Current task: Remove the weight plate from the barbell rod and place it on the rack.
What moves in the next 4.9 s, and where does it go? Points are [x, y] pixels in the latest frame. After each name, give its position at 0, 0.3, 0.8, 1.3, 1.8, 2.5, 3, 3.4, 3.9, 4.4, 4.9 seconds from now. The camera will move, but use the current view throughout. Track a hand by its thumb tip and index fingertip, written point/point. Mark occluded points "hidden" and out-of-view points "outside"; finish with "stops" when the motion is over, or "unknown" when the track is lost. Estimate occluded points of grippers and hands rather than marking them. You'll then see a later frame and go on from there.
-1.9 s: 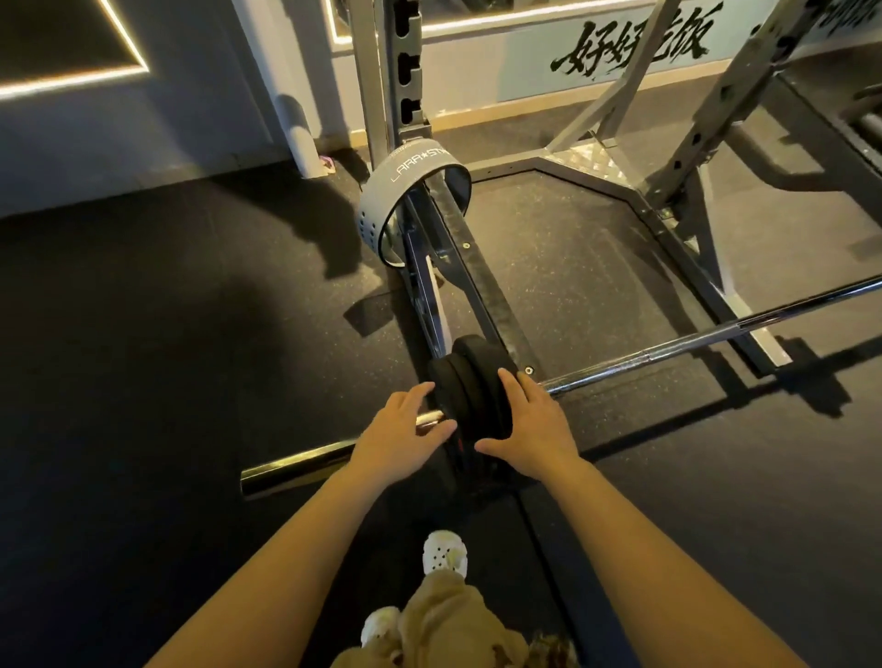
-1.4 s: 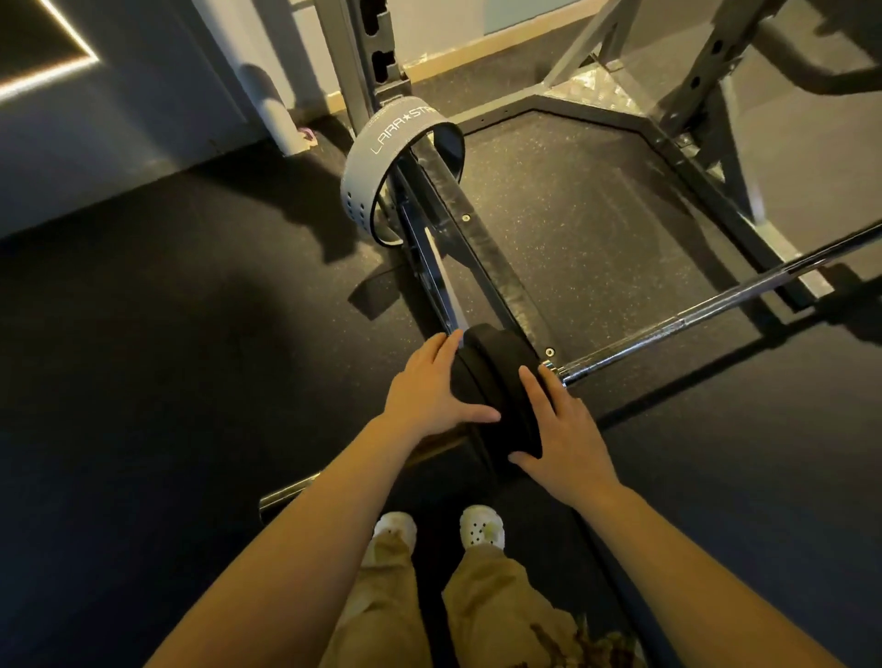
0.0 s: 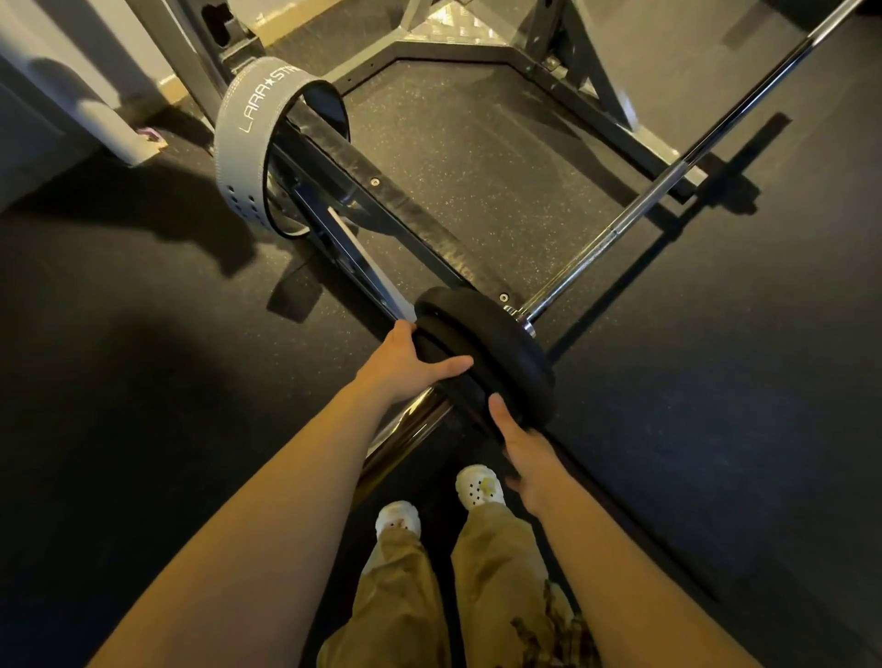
small black weight plate: [456, 381] [454, 387] [458, 391] [451, 392] [444, 382] [450, 395] [447, 390] [450, 400] [445, 401] [441, 400] [447, 406]
left hand: [467, 360]/[418, 326] [463, 376]/[412, 327] [469, 383]/[413, 326] [469, 387]/[417, 329] [456, 379]/[409, 333] [433, 425]/[421, 351] [431, 358]/[407, 317] [460, 409]/[425, 351] [466, 462]/[427, 354] [419, 350]/[383, 300] [423, 402]/[400, 362]
right hand: [485, 389]/[505, 415] [485, 404]/[507, 425] [486, 425]/[512, 422] [454, 430]/[476, 399] [458, 409]/[467, 386] [455, 445]/[476, 421] [453, 431]/[469, 403] [467, 463]/[480, 427] [445, 412]/[442, 397] [452, 457]/[457, 422] [452, 456]/[457, 410]

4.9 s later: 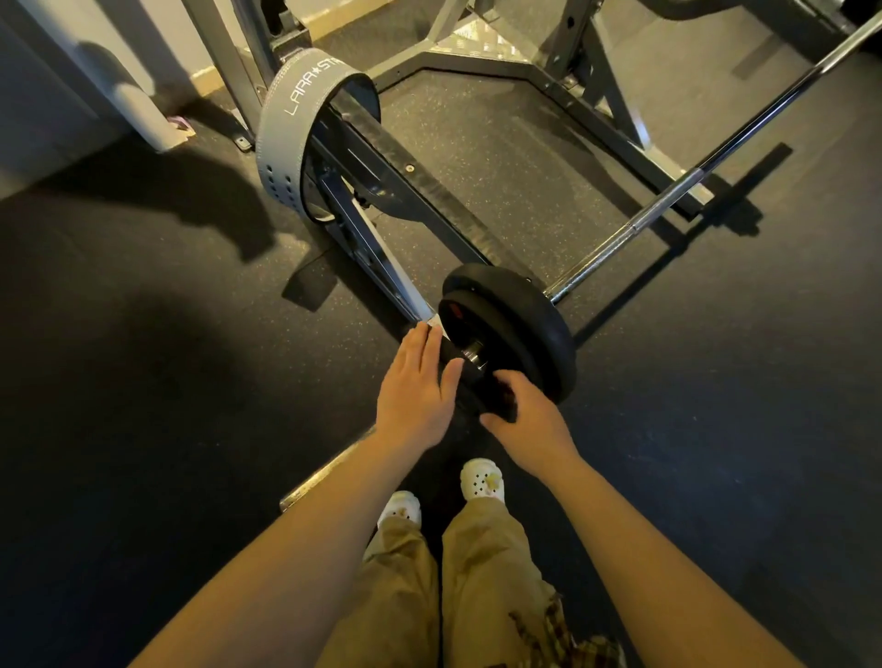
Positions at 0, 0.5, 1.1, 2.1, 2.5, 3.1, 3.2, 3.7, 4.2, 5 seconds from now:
small black weight plate: [469, 379] [449, 378] [452, 375] [434, 367] [444, 377] [447, 383] [434, 376] [440, 394] [424, 388] [417, 407]
left hand: [458, 359]/[435, 325] [402, 335]/[393, 311] [427, 326]/[431, 326] [430, 332]/[425, 328] [432, 330]/[429, 332] [430, 337]/[425, 333] [418, 338]/[422, 335] [426, 352]/[433, 335] [398, 365]/[424, 343] [397, 391]/[414, 362]
right hand: [482, 412]/[487, 371] [477, 430]/[486, 397] [456, 399]/[470, 369] [430, 390]/[436, 365] [450, 409]/[455, 393] [444, 417]/[465, 375] [432, 410]/[447, 374] [453, 440]/[463, 414] [431, 411]/[443, 396] [411, 423]/[429, 406]

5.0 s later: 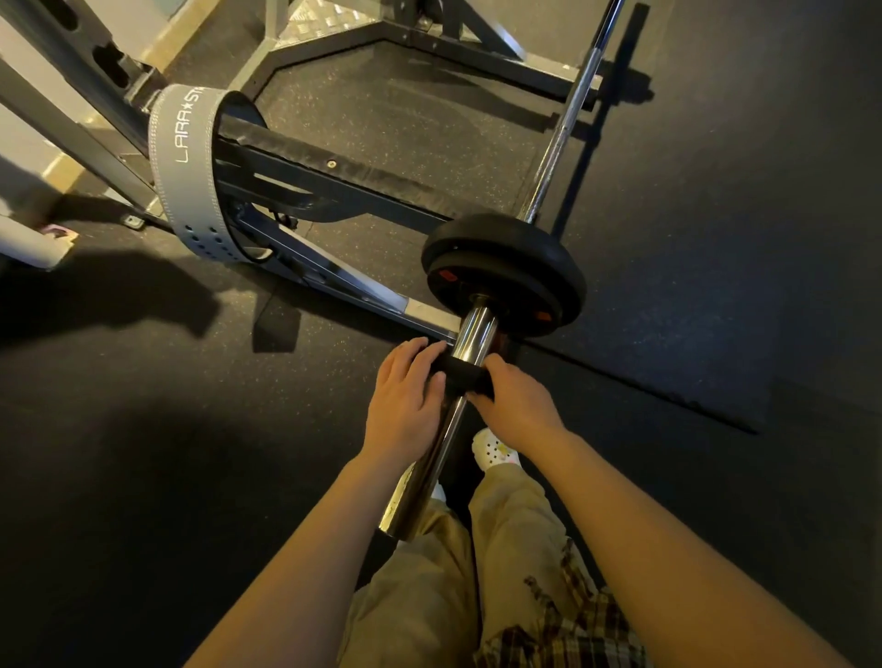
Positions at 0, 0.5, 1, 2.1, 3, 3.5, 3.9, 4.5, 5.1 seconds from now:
small black weight plate: [463, 377] [461, 379] [460, 382] [459, 401] [460, 411] [465, 417] [450, 414] [462, 441] [436, 429]
left hand: [439, 372]/[440, 338] [423, 339]/[431, 335] [430, 347]/[439, 343] [429, 358]/[434, 354] [445, 362]/[445, 381] [432, 390]/[429, 386] [415, 355]/[433, 366] [471, 441]/[465, 411] [390, 386]/[381, 363]
right hand: [464, 395]/[471, 372] [487, 406]/[486, 381] [468, 401]/[473, 379] [474, 425]/[472, 404] [464, 429]/[466, 409] [468, 452]/[482, 399] [466, 437]/[471, 423] [489, 483]/[515, 427] [471, 467]/[470, 438]

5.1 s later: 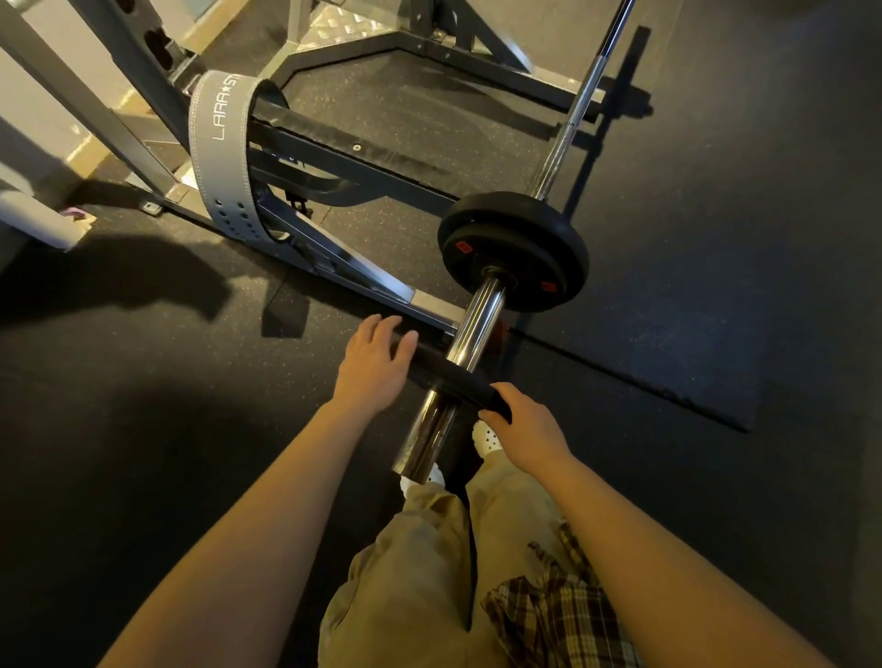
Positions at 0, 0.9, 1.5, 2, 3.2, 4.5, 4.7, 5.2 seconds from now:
small black weight plate: [451, 379] [458, 399] [431, 399] [413, 429] [352, 519] outside outside outside
left hand: [411, 336]/[402, 318] [431, 356]/[424, 362] [398, 370]/[410, 380] [381, 382]/[393, 399] [286, 442]/[291, 449] outside outside unknown
right hand: [482, 412]/[481, 390] [485, 439]/[482, 408] [439, 423]/[451, 409] [421, 448]/[430, 431] [341, 494]/[359, 490] outside outside unknown

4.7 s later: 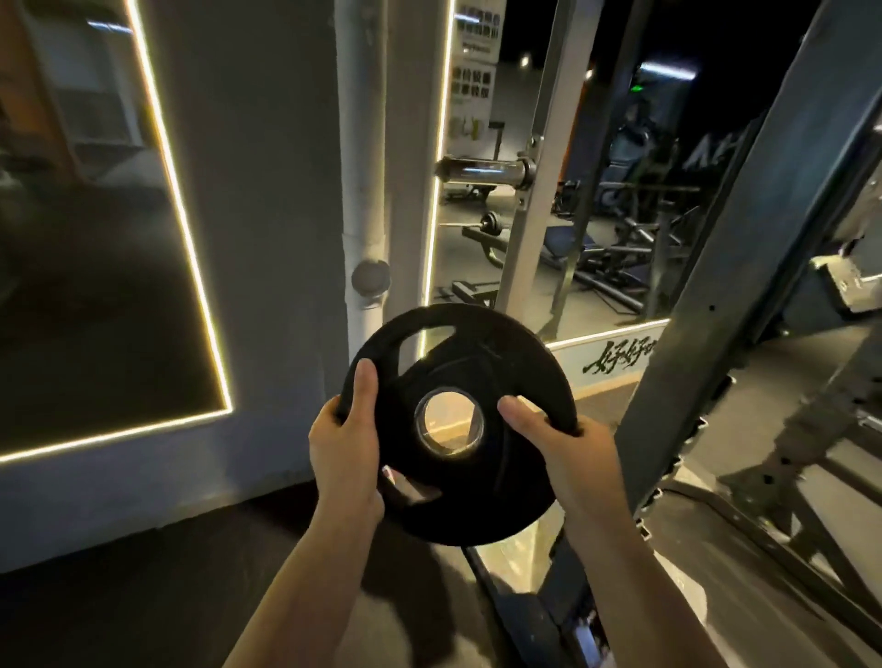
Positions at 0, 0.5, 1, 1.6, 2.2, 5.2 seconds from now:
small black weight plate: [456, 424] [387, 238] [421, 170] [440, 154] [439, 154] [507, 161]
left hand: [367, 362]/[385, 388] [356, 213]/[359, 233] [390, 148]/[392, 169] [420, 143]/[429, 163] [425, 146]/[441, 158] [507, 146]/[508, 146]
right hand: [501, 405]/[511, 413] [418, 227]/[428, 237] [446, 161]/[457, 170] [455, 147]/[468, 154] [445, 149]/[471, 125] [524, 161]/[534, 179]

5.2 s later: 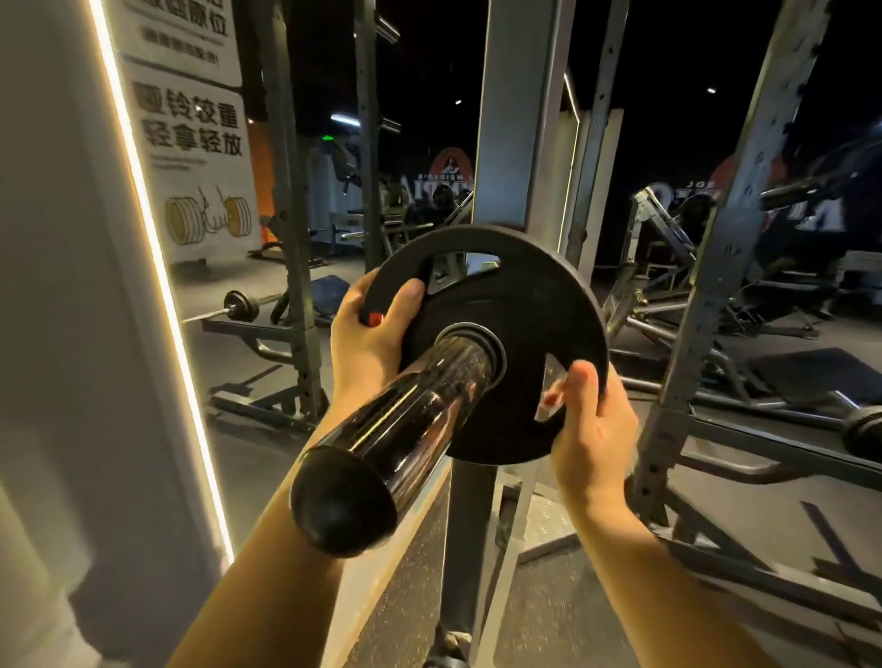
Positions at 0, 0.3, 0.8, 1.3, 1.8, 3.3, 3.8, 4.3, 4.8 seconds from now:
left hand: [412, 284]/[393, 276] [415, 273]/[378, 265] [458, 585]/[456, 605] unknown
right hand: [580, 361]/[544, 367] [571, 369]/[546, 388] [582, 583]/[585, 606] unknown

